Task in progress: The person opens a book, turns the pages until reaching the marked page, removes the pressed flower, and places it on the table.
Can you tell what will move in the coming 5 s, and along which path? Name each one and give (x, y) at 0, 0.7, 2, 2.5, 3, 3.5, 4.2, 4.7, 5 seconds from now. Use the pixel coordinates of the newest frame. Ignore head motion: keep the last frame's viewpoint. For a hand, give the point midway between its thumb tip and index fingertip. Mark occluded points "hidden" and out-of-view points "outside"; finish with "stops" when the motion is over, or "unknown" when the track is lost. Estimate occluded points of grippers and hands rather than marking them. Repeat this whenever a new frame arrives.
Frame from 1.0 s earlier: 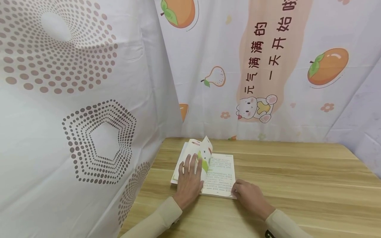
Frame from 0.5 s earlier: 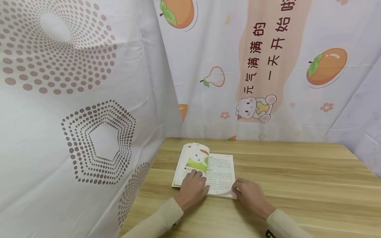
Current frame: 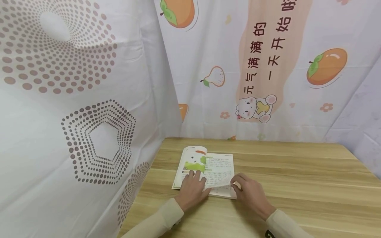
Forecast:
left hand: (204, 188) (197, 171) (205, 190) (203, 185) (195, 177) (197, 169) (201, 184) (208, 195) (207, 191)
right hand: (232, 187) (230, 198) (231, 191) (232, 184) (230, 197) (232, 199) (233, 194) (233, 193) (232, 186)

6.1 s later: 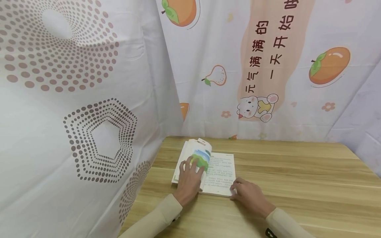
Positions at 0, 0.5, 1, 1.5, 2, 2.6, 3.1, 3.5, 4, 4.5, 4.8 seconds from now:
left hand: (201, 175) (202, 185) (207, 192) (207, 189) (201, 173) (198, 179) (202, 186) (208, 193) (208, 192) (204, 184) (199, 170)
right hand: (231, 197) (233, 193) (234, 192) (232, 184) (231, 193) (231, 197) (234, 194) (234, 193) (233, 187) (231, 183) (231, 196)

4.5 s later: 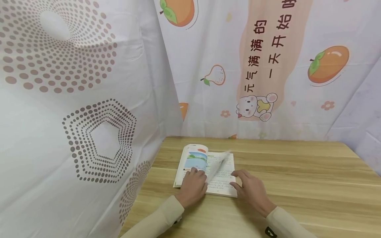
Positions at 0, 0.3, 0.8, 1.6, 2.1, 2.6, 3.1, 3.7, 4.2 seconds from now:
left hand: (204, 183) (198, 170) (201, 179) (204, 187) (205, 185) (197, 176) (194, 167) (204, 185) (208, 192)
right hand: (231, 183) (230, 195) (231, 196) (233, 192) (232, 183) (231, 185) (230, 194) (233, 193) (234, 190)

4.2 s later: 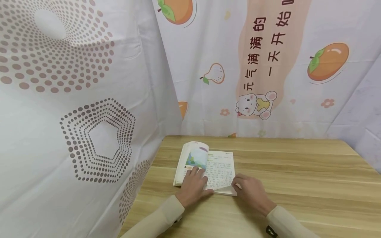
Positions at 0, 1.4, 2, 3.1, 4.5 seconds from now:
left hand: (208, 190) (196, 166) (204, 184) (205, 183) (199, 176)

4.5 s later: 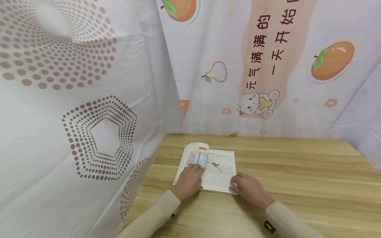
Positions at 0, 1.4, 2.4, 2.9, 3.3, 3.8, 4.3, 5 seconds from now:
pressed flower with stem: (217, 167) (216, 167) (219, 165) (221, 170) (221, 169) (224, 166) (228, 164) (236, 161)
right hand: (231, 188) (225, 175) (226, 170) (229, 172) (231, 173) (232, 171) (237, 170) (245, 168)

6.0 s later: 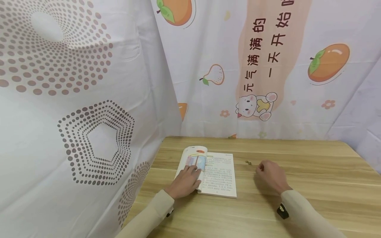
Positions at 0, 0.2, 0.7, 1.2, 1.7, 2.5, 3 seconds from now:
pressed flower with stem: (251, 164) (254, 165) (257, 168) (259, 171) stops
left hand: (199, 177) (199, 177) (199, 177) (199, 177) (198, 177) (190, 180) (190, 178)
right hand: (259, 172) (262, 174) (268, 179) (268, 179) (265, 179) (235, 199) (235, 194)

